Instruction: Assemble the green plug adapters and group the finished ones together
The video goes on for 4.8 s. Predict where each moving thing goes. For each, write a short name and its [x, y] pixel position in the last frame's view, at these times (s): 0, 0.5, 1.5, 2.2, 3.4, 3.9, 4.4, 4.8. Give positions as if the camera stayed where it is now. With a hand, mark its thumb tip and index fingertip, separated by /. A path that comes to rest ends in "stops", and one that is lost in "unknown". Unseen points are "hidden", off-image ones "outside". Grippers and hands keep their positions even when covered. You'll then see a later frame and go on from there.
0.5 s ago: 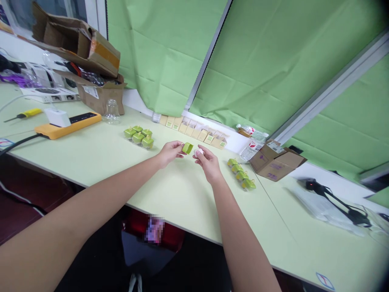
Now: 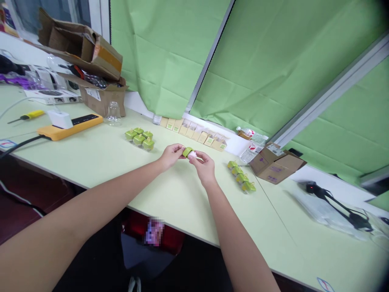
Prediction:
white adapter body: [192, 155] [191, 154] [191, 154] [192, 152] [191, 153] [190, 155] [189, 154] [189, 164]
left hand: [188, 148]/[186, 151] [188, 148]/[186, 152] [189, 151]/[185, 153] [189, 147]/[191, 148] [189, 147]/[191, 149] [189, 148]/[191, 152] [189, 146]/[191, 152] [196, 157]/[192, 159]

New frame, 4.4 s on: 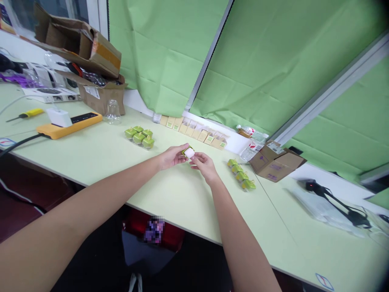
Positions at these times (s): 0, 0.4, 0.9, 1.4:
green adapter cover: [184, 152] [188, 154] [193, 158] [200, 155]
white adapter body: [190, 152] [189, 162] [192, 162] [196, 157]
left hand: [189, 144]/[191, 150] [196, 155]/[192, 157] [197, 163]/[195, 156] [196, 160]/[196, 152]
right hand: [192, 157]/[193, 155] [196, 154]/[192, 156] [196, 154]/[195, 158] [200, 153]/[197, 153]

